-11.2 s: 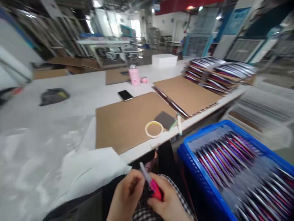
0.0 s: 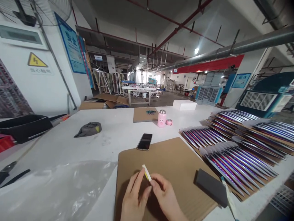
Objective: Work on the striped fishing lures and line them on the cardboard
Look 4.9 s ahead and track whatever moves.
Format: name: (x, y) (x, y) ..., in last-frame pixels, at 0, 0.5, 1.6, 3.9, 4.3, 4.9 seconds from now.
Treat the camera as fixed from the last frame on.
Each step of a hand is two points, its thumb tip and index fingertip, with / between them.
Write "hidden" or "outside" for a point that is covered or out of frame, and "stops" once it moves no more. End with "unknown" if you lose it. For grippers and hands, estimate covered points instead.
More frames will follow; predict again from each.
roll of masking tape: (147, 174) (147, 180) (162, 180) (171, 170) stops
red and purple striped fishing lure: hidden hidden hidden (213, 162) (196, 177) (156, 213)
left hand: (146, 185)/(144, 170) (146, 184)/(147, 182) (149, 191)/(149, 197) unknown
right hand: (151, 182)/(146, 181) (152, 191)/(144, 182) (155, 187)/(152, 192) (211, 165)/(212, 161) unknown

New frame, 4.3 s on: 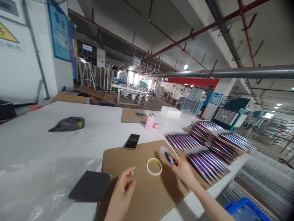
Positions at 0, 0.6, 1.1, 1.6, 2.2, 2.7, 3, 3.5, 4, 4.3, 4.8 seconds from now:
red and purple striped fishing lure: (176, 171) (138, 201) (140, 196) (144, 197) (144, 197) (143, 199) (143, 198) (144, 197) (143, 198) (143, 199) (142, 202)
left hand: (135, 180)/(133, 171) (132, 184)/(129, 167) (129, 187)/(133, 167) (132, 178)/(134, 167) (133, 182)/(134, 180) (132, 181)/(133, 184) (130, 181)/(133, 180) (132, 182)/(134, 184) stops

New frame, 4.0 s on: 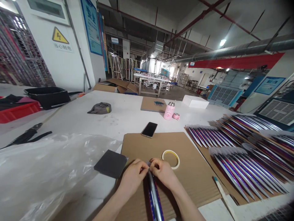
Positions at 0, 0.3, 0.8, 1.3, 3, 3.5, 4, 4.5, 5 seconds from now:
roll of masking tape: (170, 160) (170, 160) (170, 160) (170, 160) (170, 160) (165, 158) (156, 180) (165, 180) (169, 181)
red and purple striped fishing lure: (154, 194) (154, 195) (154, 197) (151, 194) (133, 160) stops
right hand: (152, 169)/(152, 173) (154, 167)/(151, 171) (152, 169)/(149, 172) (147, 191)/(149, 168) (204, 185)/(199, 173) (166, 167)/(163, 170) (156, 190)/(153, 186) (167, 182)/(161, 184) (164, 188)/(157, 188)

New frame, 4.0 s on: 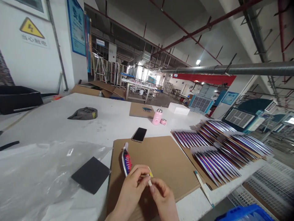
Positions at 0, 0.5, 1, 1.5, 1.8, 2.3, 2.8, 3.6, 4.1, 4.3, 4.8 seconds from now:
roll of masking tape: (150, 178) (157, 178) (160, 178) (171, 164) (172, 168) stops
red and purple striped fishing lure: hidden hidden hidden hidden (202, 164) (200, 167) (145, 184) (148, 197) (150, 203) (149, 203) (151, 205)
left hand: (147, 176)/(150, 176) (145, 173)/(148, 167) (147, 182)/(147, 188) (145, 171)/(144, 173) (150, 173)/(148, 177) (149, 177)/(149, 172) (150, 183)/(138, 162) (147, 185)/(146, 166) (142, 186)/(151, 169) (142, 186)/(151, 169) (141, 187)/(149, 167)
right hand: (150, 186)/(147, 184) (159, 179)/(154, 182) (157, 185)/(150, 186) (168, 175)/(165, 165) (201, 170)/(200, 164) (202, 165)/(200, 162) (156, 193)/(154, 180) (150, 175)/(147, 170) (152, 186)/(145, 180) (152, 186)/(145, 181) (152, 187)/(149, 192)

